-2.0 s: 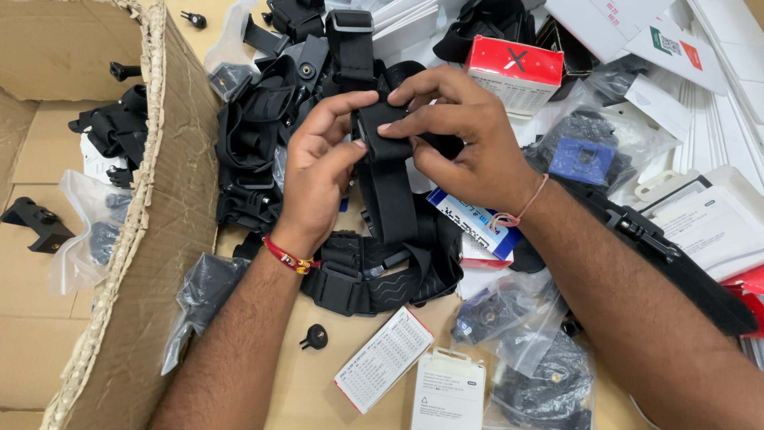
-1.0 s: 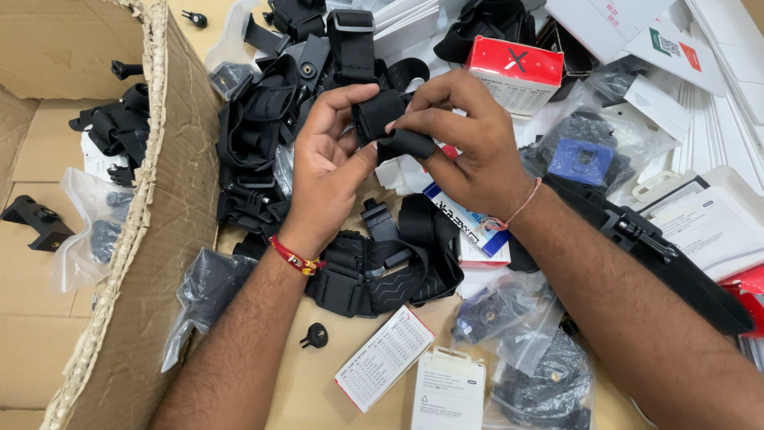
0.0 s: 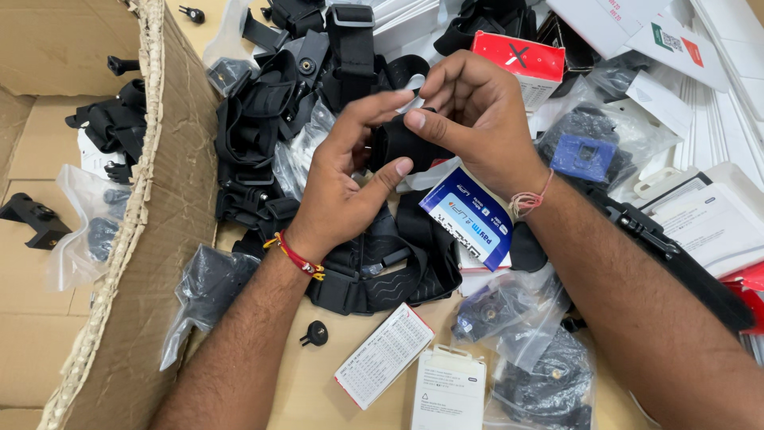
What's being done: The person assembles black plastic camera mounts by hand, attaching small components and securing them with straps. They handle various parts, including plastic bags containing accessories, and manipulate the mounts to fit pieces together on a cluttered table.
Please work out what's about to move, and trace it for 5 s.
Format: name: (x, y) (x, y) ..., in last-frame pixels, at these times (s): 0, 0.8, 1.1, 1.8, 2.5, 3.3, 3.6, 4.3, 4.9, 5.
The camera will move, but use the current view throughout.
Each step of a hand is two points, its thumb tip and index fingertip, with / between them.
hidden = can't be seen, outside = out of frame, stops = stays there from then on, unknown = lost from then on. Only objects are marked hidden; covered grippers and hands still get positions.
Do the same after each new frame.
black head strap with camera mount: (400, 141) (389, 107) (383, 110) (382, 120) (392, 120) (387, 116) (385, 118) (350, 93) (91, 202) (119, 214)
left hand: (414, 164)/(408, 93) (379, 130)/(362, 78) (384, 129)/(363, 78) (386, 139)/(370, 75) (387, 137)/(392, 95) (375, 122)/(355, 84) (371, 119)/(350, 80) (408, 171)/(403, 136) (409, 173)/(412, 140) (425, 188)/(413, 144)
right hand: (411, 119)/(428, 95) (417, 103)/(450, 64) (403, 129)/(430, 90) (398, 139)/(401, 114) (388, 157)/(396, 73) (392, 152)/(413, 89) (399, 147)/(402, 102) (368, 120)/(389, 78) (85, 183)/(109, 172) (115, 185)/(163, 186)

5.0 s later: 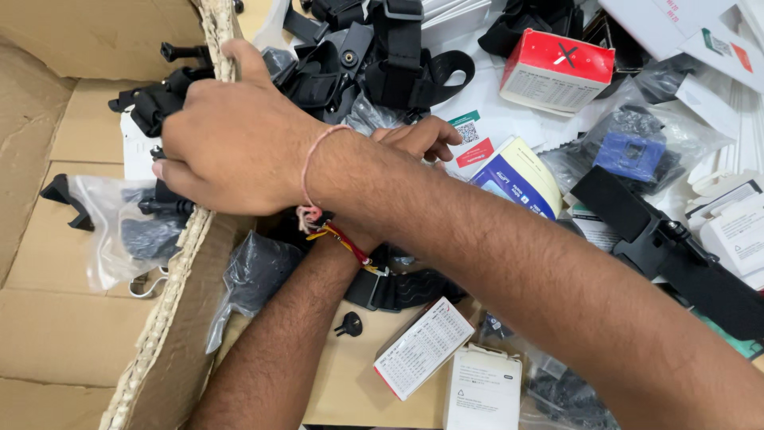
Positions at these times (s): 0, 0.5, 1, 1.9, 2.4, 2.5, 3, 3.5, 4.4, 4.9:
black head strap with camera mount: (167, 197) (176, 169) stops
black wavy-grip head strap with mount: (394, 284) (394, 284) (405, 264) (481, 115) (458, 147) (472, 126) (474, 105) (503, 107) (463, 92) (500, 118)
left hand: (463, 185)/(453, 140) (420, 142)/(421, 139) (399, 136)/(415, 120) (433, 149)/(425, 87) (431, 148)/(416, 115) (429, 147)/(406, 140) (414, 139)/(400, 130) (428, 183)/(452, 127) (378, 110)/(356, 123) (456, 165)/(442, 155)
right hand: (166, 168)/(208, 172) (401, 186)/(435, 181) (419, 272)/(408, 228) (505, 84)/(510, 60) (482, 146)/(464, 99) (488, 94)/(507, 40) (504, 71)/outside (523, 46)/(565, 10) (516, 63)/(566, 14) (518, 62)/(562, 37)

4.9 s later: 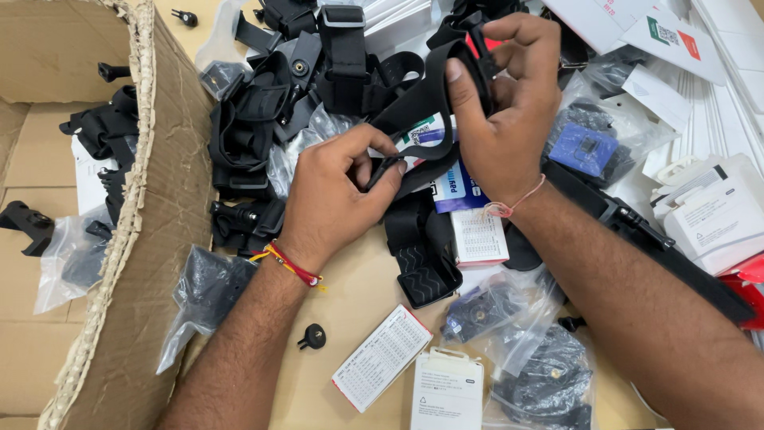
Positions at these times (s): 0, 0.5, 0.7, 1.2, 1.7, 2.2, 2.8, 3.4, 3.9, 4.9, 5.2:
black wavy-grip head strap with mount: (427, 119) (370, 117) (386, 124) (360, 137) (360, 138) (363, 144) (409, 98) (366, 139) (380, 155) (388, 138) (367, 122)
left hand: (402, 169)/(387, 159) (274, 103)/(322, 135) (354, 121)/(362, 178) (345, 134)/(379, 170) (342, 138)/(365, 185) (366, 163)/(362, 178) (394, 169)/(381, 175) (348, 118)/(360, 110) (366, 135)/(373, 124) (396, 167)/(389, 144) (344, 119)/(355, 113)
right hand: (450, 61)/(487, 34) (414, 102)/(447, 54) (406, 113)/(432, 65) (388, 181)/(382, 131) (417, 170)/(382, 127) (392, 168)/(374, 118) (434, 109)/(450, 93) (395, 180)/(399, 173) (386, 175)/(386, 144) (390, 146)/(409, 134) (390, 155)/(401, 134)

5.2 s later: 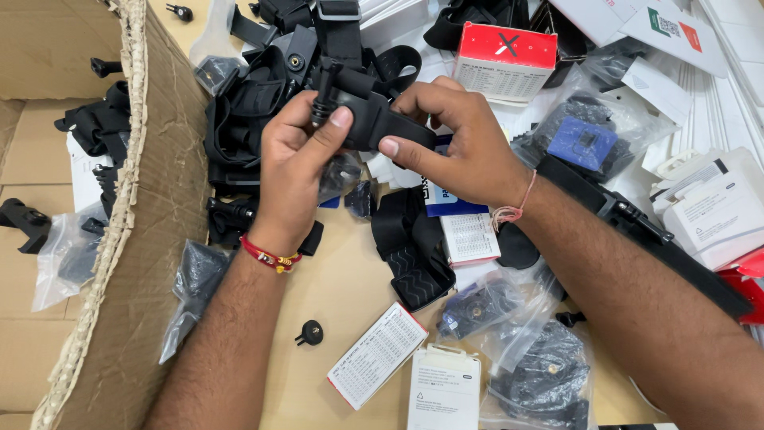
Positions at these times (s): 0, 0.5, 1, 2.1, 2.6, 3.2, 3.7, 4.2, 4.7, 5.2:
black wavy-grip head strap with mount: (364, 117) (373, 123) (392, 136) (373, 132) (364, 134) (385, 96) (162, 169) (115, 222) (84, 256) (84, 256)
left hand: (341, 114)/(352, 108) (363, 137)/(384, 127) (401, 164)/(374, 117) (384, 153)/(360, 130) (377, 157)/(360, 118) (386, 168)/(363, 100) (397, 173)/(392, 129) (382, 169)/(395, 137) (391, 171)/(388, 139) (358, 154)/(383, 135)
right hand: (388, 151)/(399, 129) (396, 121)/(393, 91) (402, 117)/(414, 104) (384, 161)/(371, 85) (386, 170)/(378, 101) (415, 109)/(415, 60) (205, 172)/(187, 129) (91, 233)/(82, 230) (163, 219)/(185, 208) (413, 265)/(381, 214)

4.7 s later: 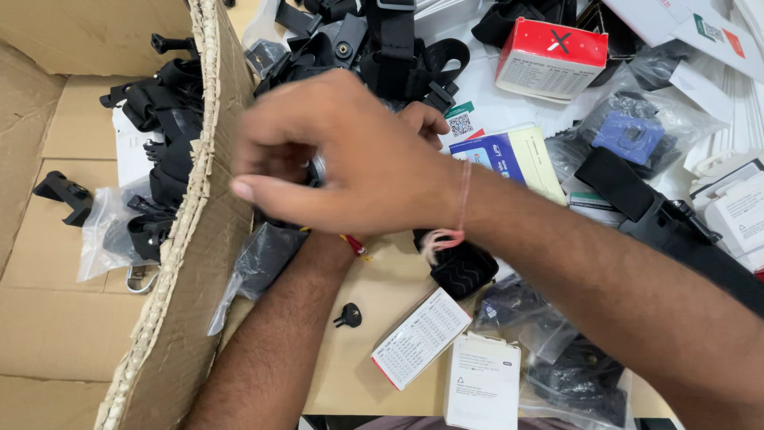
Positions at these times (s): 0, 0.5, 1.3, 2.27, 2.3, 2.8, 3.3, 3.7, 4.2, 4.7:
black wavy-grip head strap with mount: (460, 263) (451, 244) (468, 83) (447, 110) (448, 110) (463, 122) (459, 132) (438, 123) (445, 130) (454, 119)
left hand: (439, 165)/(439, 134) (408, 148)/(435, 130) (381, 111)/(422, 91) (408, 105)/(405, 107) (409, 107)/(406, 114) (438, 128)/(425, 121) (438, 135)/(417, 132) (418, 117)/(402, 105) (434, 133)/(399, 71) (414, 132)/(414, 94)
right hand: (252, 195)/(268, 187) (458, 258)/(428, 207) (498, 49)/(512, 61) (459, 108)/(472, 62) (459, 107)/(472, 60) (484, 96)/(476, 56) (505, 109)/(487, 101) (449, 123)/(465, 100) (445, 136)/(465, 83) (465, 124)/(459, 71)

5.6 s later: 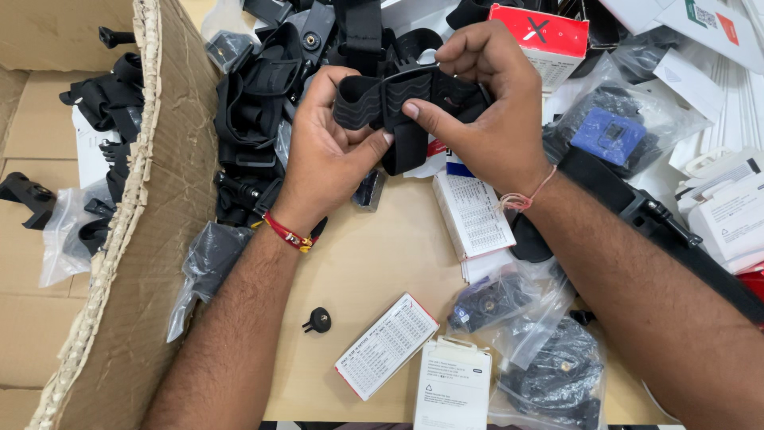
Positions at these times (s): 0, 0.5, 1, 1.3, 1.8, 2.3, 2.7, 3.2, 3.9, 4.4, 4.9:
black wavy-grip head strap with mount: (403, 107) (402, 116) (392, 113) (388, 115) (375, 102) (371, 110) (385, 109) (379, 111) (388, 110) (399, 109) (401, 104)
left hand: (388, 132)/(369, 84) (386, 109)/(361, 95) (379, 105)/(351, 78) (387, 118)/(358, 81) (371, 102)/(334, 81) (383, 109)/(343, 83) (395, 137)/(361, 85) (383, 110)/(354, 89) (392, 117)/(353, 90) (377, 113)/(337, 96) (392, 117)/(372, 96)
right hand: (408, 108)/(448, 69) (399, 124)/(427, 89) (430, 80)/(431, 89) (410, 106)/(436, 108) (436, 81)/(437, 57) (402, 124)/(394, 85) (408, 117)/(419, 104) (401, 112)/(426, 46) (412, 105)/(406, 59) (411, 94)/(411, 57) (413, 100)/(414, 53)

